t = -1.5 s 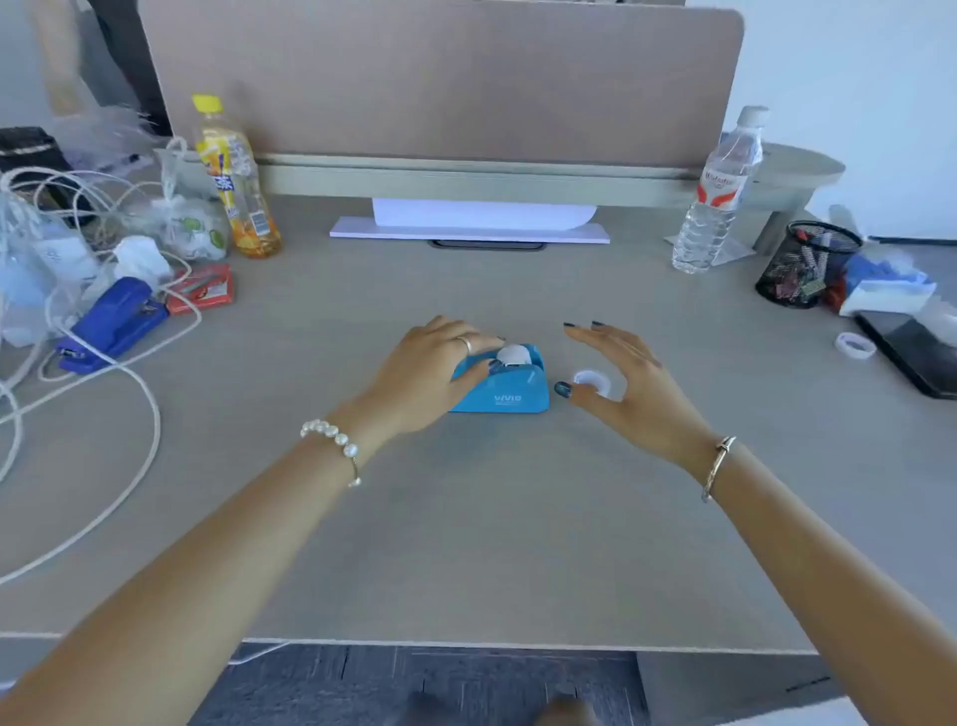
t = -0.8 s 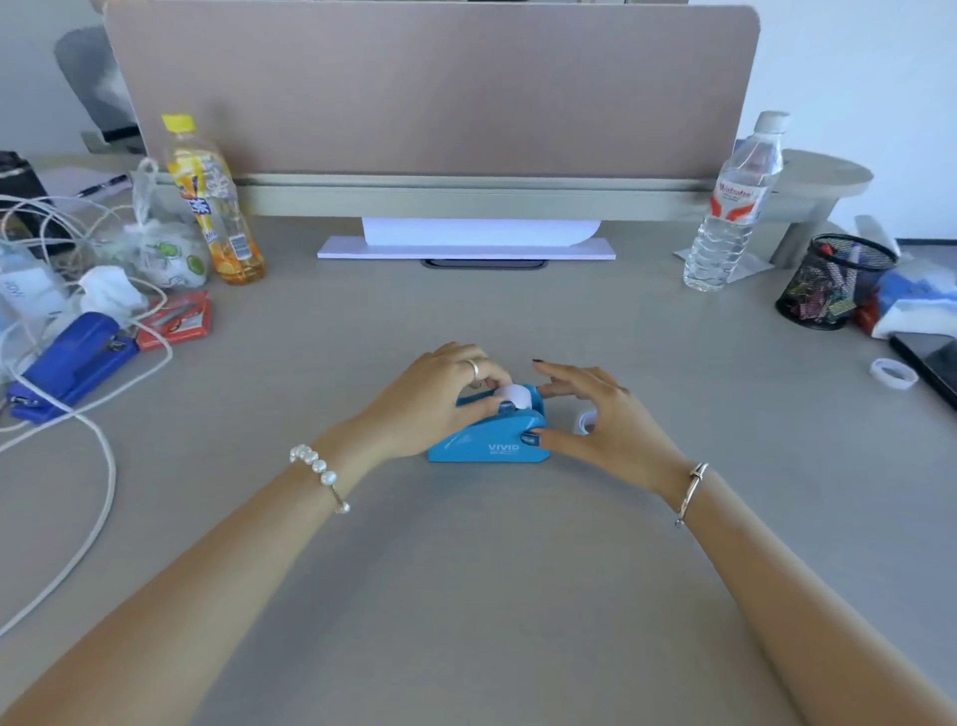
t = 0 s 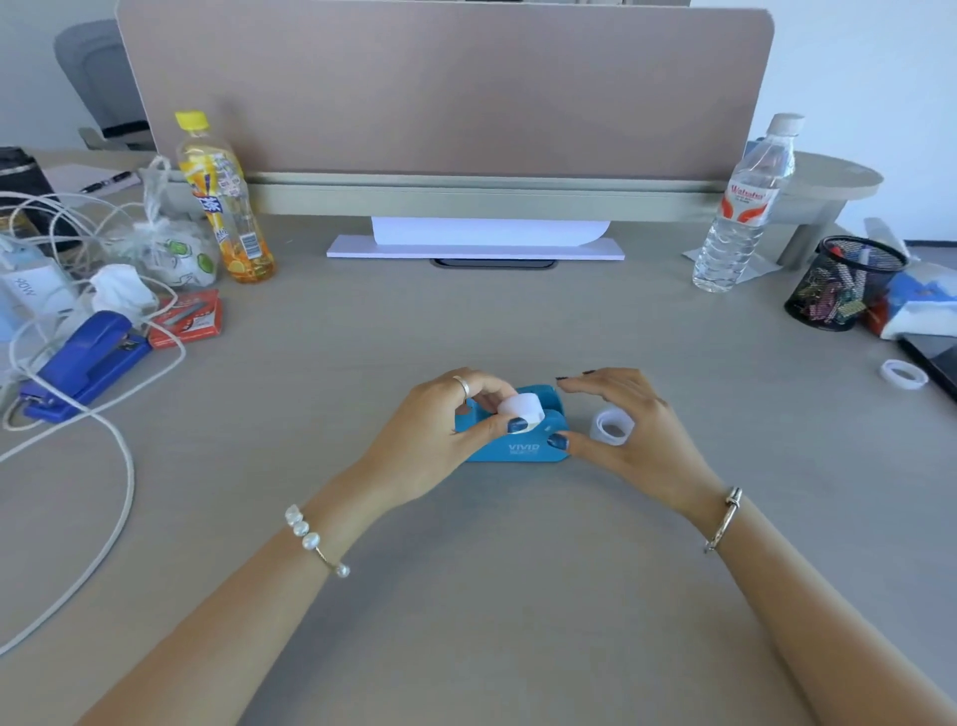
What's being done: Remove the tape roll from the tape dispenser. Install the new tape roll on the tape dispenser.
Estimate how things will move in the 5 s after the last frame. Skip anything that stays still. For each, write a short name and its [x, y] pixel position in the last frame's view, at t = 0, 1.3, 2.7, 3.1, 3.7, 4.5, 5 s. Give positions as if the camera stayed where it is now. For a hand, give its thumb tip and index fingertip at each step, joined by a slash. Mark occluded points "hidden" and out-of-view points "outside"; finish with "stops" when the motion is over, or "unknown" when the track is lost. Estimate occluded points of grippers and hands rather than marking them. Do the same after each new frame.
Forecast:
white empty tape roll: [520, 412] [582, 459] [662, 476] stops
clear tape roll with printed core: [612, 427] [612, 427] [612, 427] [625, 418] [576, 400] [543, 427] [542, 424]
small white tape spindle: hidden [653, 460] [694, 441] [692, 437] [610, 411] [561, 427] hidden
left hand: [524, 416]/[525, 405] [596, 485]/[598, 445] [619, 424]/[641, 376] [631, 435]/[606, 420] [584, 421]/[589, 379] [544, 449]/[550, 397] [545, 450]/[552, 399]
right hand: [553, 439]/[555, 384] [655, 486]/[661, 467] [694, 452]/[688, 436] [693, 449]/[685, 432] [614, 428]/[612, 406] [566, 442]/[564, 423] [567, 440]/[564, 424]

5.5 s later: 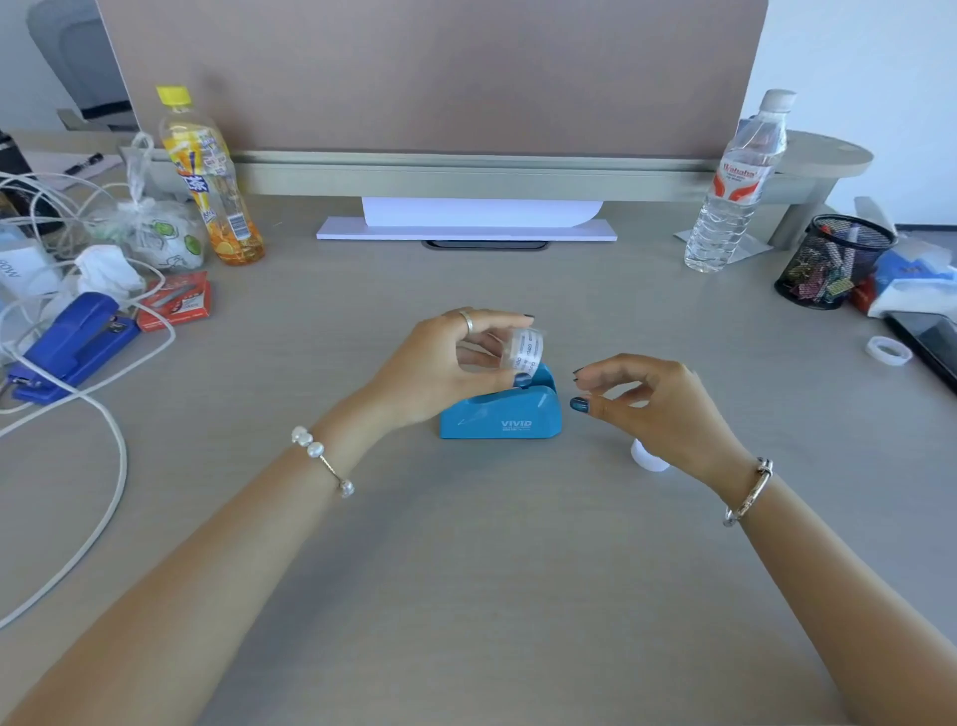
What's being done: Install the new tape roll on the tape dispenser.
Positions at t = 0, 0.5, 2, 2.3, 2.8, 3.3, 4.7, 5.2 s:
clear tape roll with printed core: [525, 353] [526, 362] [521, 369] [521, 371] stops
left hand: [519, 377]/[537, 316] [514, 377]/[541, 332] [506, 382]/[518, 366] [510, 387]/[523, 351] [501, 375]/[524, 350] [510, 376]/[531, 348] [514, 362]/[497, 366] [502, 358]/[500, 366]
right hand: [581, 399]/[579, 381] [597, 399]/[589, 382] [537, 381]/[528, 366] [538, 382]/[525, 359] [549, 375]/[530, 364] [566, 362]/[560, 378] [534, 387]/[531, 369] [535, 389]/[531, 369]

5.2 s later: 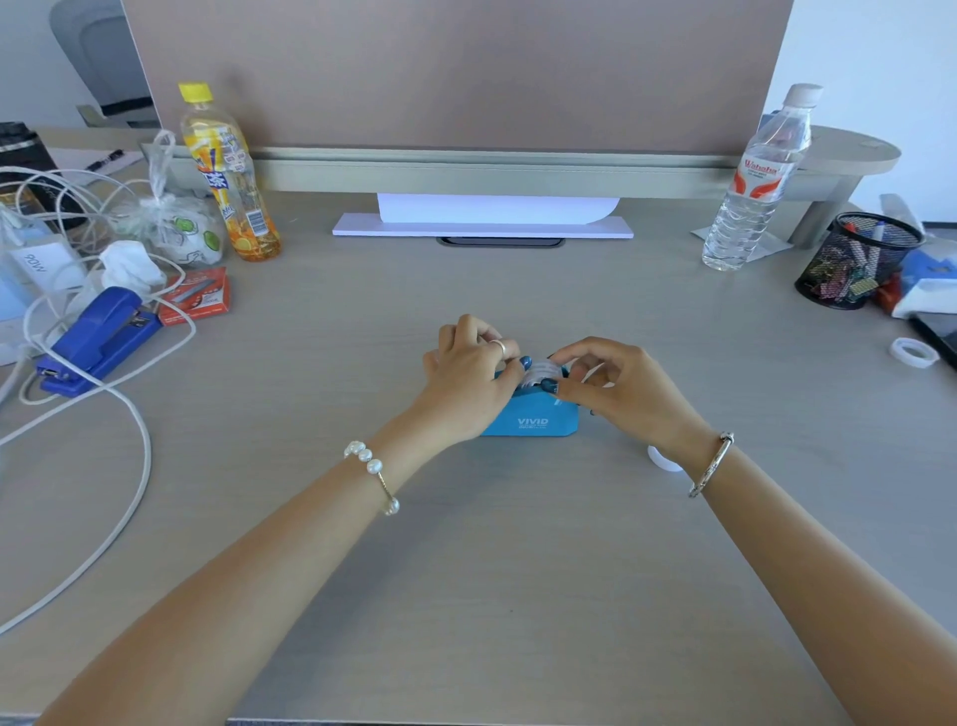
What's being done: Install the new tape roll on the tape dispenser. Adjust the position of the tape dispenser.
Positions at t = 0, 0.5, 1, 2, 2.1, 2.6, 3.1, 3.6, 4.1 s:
blue tape dispenser: [522, 410] [522, 410] [522, 410] [516, 402] [517, 400] [505, 315] [499, 297] stops
clear tape roll with printed core: [541, 374] [534, 373] [536, 373] [537, 373] [536, 373] [526, 295] [517, 279] stops
left hand: [519, 355]/[517, 363] [471, 346]/[465, 376] [438, 375]/[442, 401] [485, 421]/[480, 360] [491, 422]/[483, 363] [480, 328]/[478, 295] [480, 307]/[475, 279] [480, 313]/[474, 282] [479, 310]/[465, 258]
right hand: [553, 387]/[548, 367] [544, 384]/[541, 365] [546, 384]/[541, 365] [547, 431]/[543, 360] [545, 428]/[542, 370] [535, 341]/[531, 296] [525, 318]/[523, 278] [525, 318]/[523, 280] [527, 311]/[535, 264]

